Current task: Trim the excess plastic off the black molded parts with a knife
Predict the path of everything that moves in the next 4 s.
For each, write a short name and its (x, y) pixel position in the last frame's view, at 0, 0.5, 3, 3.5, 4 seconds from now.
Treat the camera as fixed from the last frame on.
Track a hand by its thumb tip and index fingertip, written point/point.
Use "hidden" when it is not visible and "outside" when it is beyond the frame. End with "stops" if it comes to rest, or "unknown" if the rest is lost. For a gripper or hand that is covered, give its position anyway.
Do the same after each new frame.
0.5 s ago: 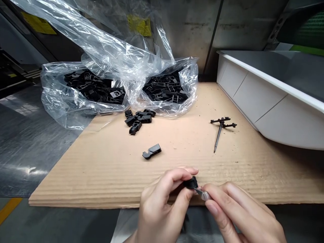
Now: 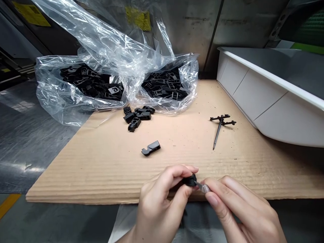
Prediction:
small metal trimming knife: (203, 188) (201, 190) hidden hidden (202, 199)

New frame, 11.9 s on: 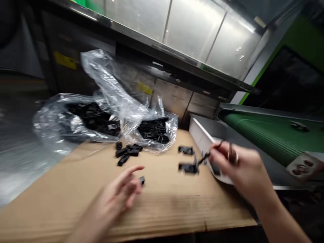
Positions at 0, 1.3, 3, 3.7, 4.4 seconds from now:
small metal trimming knife: (232, 155) (204, 225) (192, 201) (187, 207) (182, 213)
narrow black molded clip: (186, 150) (112, 174) stops
wide black molded clip: (187, 168) (107, 198) stops
black plastic sprue runner: (200, 161) (184, 189) (202, 168) stops
right hand: (213, 148)/(212, 154) (195, 199)/(190, 190) (198, 210)/(190, 198) (196, 213)/(185, 210) (197, 218)/(186, 213)

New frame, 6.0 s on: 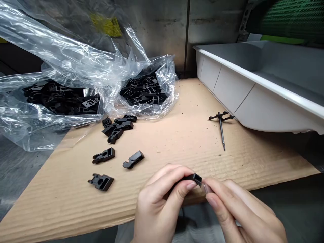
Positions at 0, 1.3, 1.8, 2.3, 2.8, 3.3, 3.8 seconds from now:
small metal trimming knife: hidden (209, 178) (226, 185) (225, 213) (215, 202) (205, 191) (205, 190)
black molded clip: (194, 179) (198, 186) (197, 184) (194, 179) (192, 184) stops
left hand: (189, 179)/(199, 179) (194, 184)/(205, 187) (195, 184)/(205, 187) (192, 179)/(195, 177) (190, 184)/(204, 179) stops

